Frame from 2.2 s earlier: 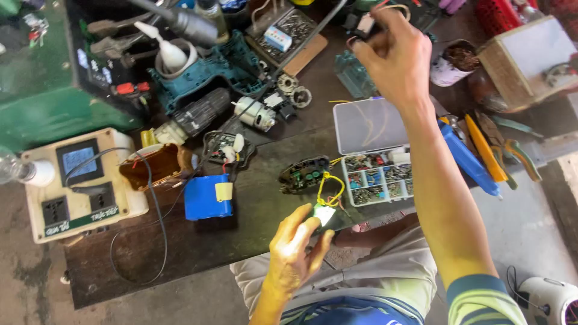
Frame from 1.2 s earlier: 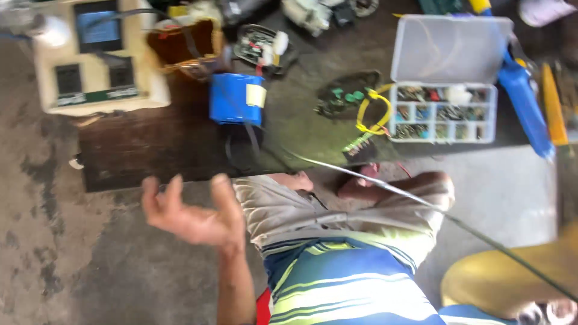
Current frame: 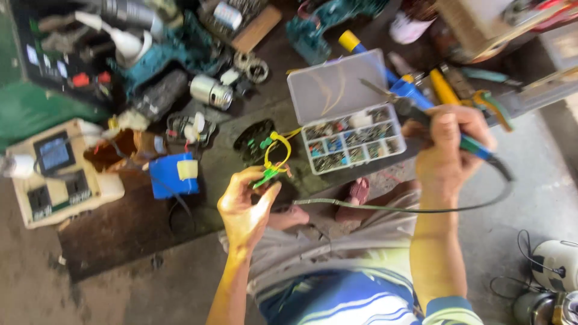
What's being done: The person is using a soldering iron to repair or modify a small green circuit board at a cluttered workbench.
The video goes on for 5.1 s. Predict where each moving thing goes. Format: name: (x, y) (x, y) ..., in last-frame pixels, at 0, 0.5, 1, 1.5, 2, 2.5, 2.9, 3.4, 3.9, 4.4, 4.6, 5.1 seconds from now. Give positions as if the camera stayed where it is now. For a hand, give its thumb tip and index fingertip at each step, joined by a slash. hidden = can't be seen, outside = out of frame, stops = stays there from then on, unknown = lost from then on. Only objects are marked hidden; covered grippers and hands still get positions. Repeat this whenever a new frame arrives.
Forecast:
blue-handled soldering iron: (433, 124) (371, 177) (360, 170) (355, 171) stops
left hand: (276, 186)/(263, 178) (283, 185)/(265, 170) (274, 173)/(265, 168) (278, 176)/(268, 168) (275, 177)/(268, 170) stops
right hand: (446, 117)/(436, 122) (357, 177)/(360, 170) (357, 167)/(357, 165) (348, 167)/(347, 168) (342, 169)/(344, 169) (341, 171)/(346, 169) (333, 169)/(341, 170) (331, 168)/(340, 170) (342, 168)/(349, 169) (334, 169)/(338, 171) (333, 168)/(338, 171) (345, 169)/(350, 171)

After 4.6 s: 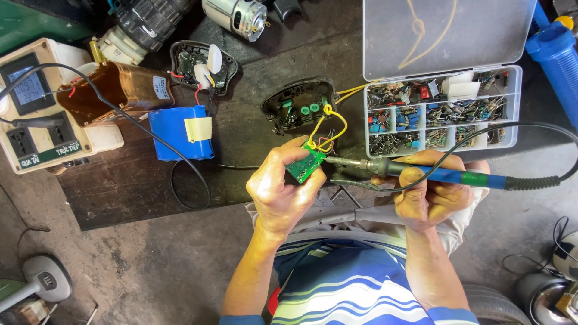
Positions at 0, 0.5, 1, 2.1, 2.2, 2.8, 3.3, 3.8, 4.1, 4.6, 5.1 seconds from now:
blue-handled soldering iron: (427, 173) (426, 174) (426, 176) (424, 180) (424, 180) (425, 177) (430, 176) (442, 174) (438, 180) (407, 175) (410, 184)
small green circuit board: (305, 162) (305, 162) (305, 162) (306, 161) (306, 161) (306, 162) (306, 162) (306, 155) (290, 140) (282, 136) (292, 127)
black plastic cover with yellow wires: (299, 106) (299, 106) (299, 106) (299, 106) (299, 106) (299, 106) (299, 106) (297, 95) (293, 92) (292, 92) (304, 88)
left hand: (310, 162)/(307, 157) (310, 162)/(306, 157) (310, 161)/(306, 156) (310, 159)/(306, 154) (310, 159)/(306, 154) (309, 160)/(306, 154) (311, 163)/(304, 153) (309, 169)/(305, 145) (281, 146)/(286, 130) (276, 148)/(267, 129) (289, 137)/(279, 104)
right hand: (402, 167)/(403, 166) (415, 167)/(419, 166) (409, 169)/(416, 167) (400, 177)/(408, 173) (399, 177)/(408, 173) (398, 169)/(407, 168) (419, 173)/(406, 169) (442, 176)/(442, 171) (436, 179)/(436, 172) (370, 169)/(383, 158) (373, 171)/(376, 165)

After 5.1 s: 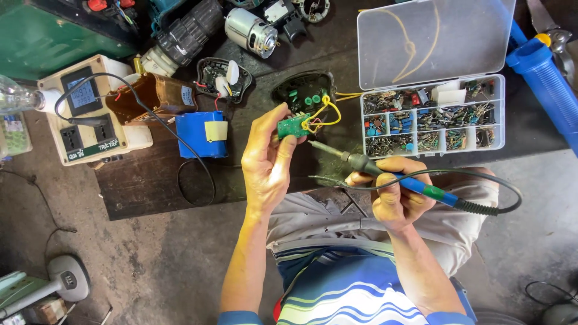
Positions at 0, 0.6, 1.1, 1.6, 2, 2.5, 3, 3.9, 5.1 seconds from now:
blue-handled soldering iron: (397, 179) (366, 171) (305, 166) (332, 165) (366, 180) (392, 167) (391, 163) (388, 169) (385, 176)
small green circuit board: (294, 126) (287, 144) (280, 155) (276, 141) (276, 143) (281, 144) stops
black plastic cover with yellow wires: (304, 94) (300, 99) (297, 105) (308, 117) (306, 109) stops
left hand: (291, 135)/(283, 107) (282, 155)/(274, 127) (283, 167)/(271, 139) (266, 149)/(265, 125) (279, 156)/(266, 127) (283, 157)/(270, 129) stops
right hand: (364, 167)/(368, 162) (327, 172)/(350, 177) (295, 167)/(303, 158) (311, 166)/(316, 163) (350, 188)/(364, 173) (384, 166)/(380, 160) (377, 162)/(376, 155) (373, 167)/(378, 160) (361, 175)/(369, 165)

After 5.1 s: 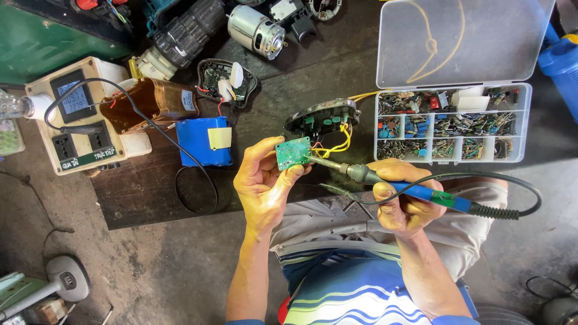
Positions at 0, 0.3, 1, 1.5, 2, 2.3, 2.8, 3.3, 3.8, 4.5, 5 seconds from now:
blue-handled soldering iron: (403, 187) (406, 186) (402, 190) (402, 196) stops
right hand: (378, 186)/(385, 174) (386, 186)/(391, 175) (369, 187)/(382, 178) (366, 190)/(381, 182) (364, 193)/(377, 186) stops

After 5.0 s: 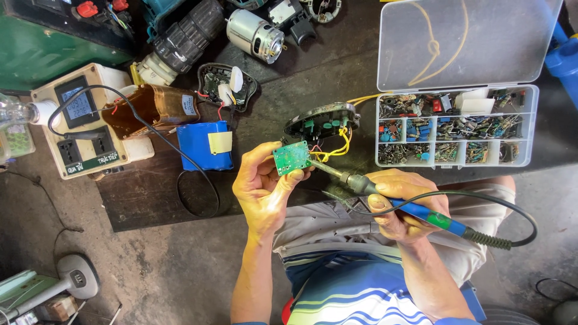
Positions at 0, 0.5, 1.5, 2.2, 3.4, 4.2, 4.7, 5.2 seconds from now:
blue-handled soldering iron: (400, 204) (400, 204) (442, 254) (445, 258) (446, 251) (452, 259) (452, 264) (465, 254)
small green circuit board: (293, 158) (289, 156) (295, 171) (305, 173) (342, 187) (339, 179) (348, 181) (347, 183)
black plastic cover with yellow wires: (322, 122) (318, 113) (315, 121) (326, 134) (327, 132) (331, 132) (336, 136) (336, 136)
left hand: (298, 171)/(277, 144) (296, 170)/(276, 145) (300, 192)/(281, 165) (304, 194)/(291, 168) (327, 192)/(337, 205) (325, 188)/(326, 179) (339, 205)/(349, 197) (353, 198)/(339, 192)
right hand: (366, 197)/(377, 189) (364, 196)/(377, 189) (418, 259)/(430, 256) (430, 265)/(439, 261) (433, 260)/(441, 255) (439, 268)/(442, 261) (439, 270)/(441, 262) (440, 249)/(447, 233)

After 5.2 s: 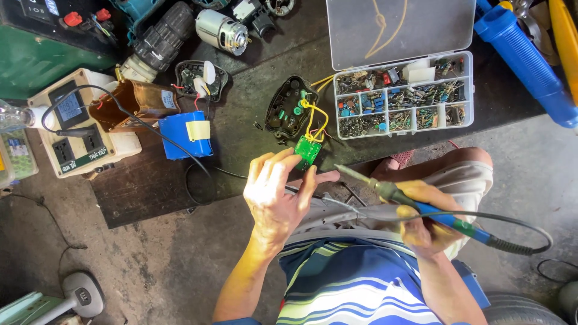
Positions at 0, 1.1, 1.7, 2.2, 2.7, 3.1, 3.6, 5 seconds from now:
blue-handled soldering iron: (421, 208) (417, 172) (416, 176) (412, 177) (411, 178) (406, 178) (402, 180) (399, 179)
left hand: (314, 164)/(300, 157) (297, 161)/(297, 151) (317, 167)/(305, 154) (314, 167)/(301, 157) (313, 167)/(303, 159) (314, 168)/(304, 160) (313, 166)/(305, 163) (311, 166)/(303, 170)
right hand: (398, 205)/(406, 192) (407, 176)/(402, 164) (401, 177)/(400, 166) (395, 177)/(397, 167) (395, 176)/(395, 167) (384, 175)/(389, 167) (379, 176)/(385, 168) (373, 181)/(388, 174)

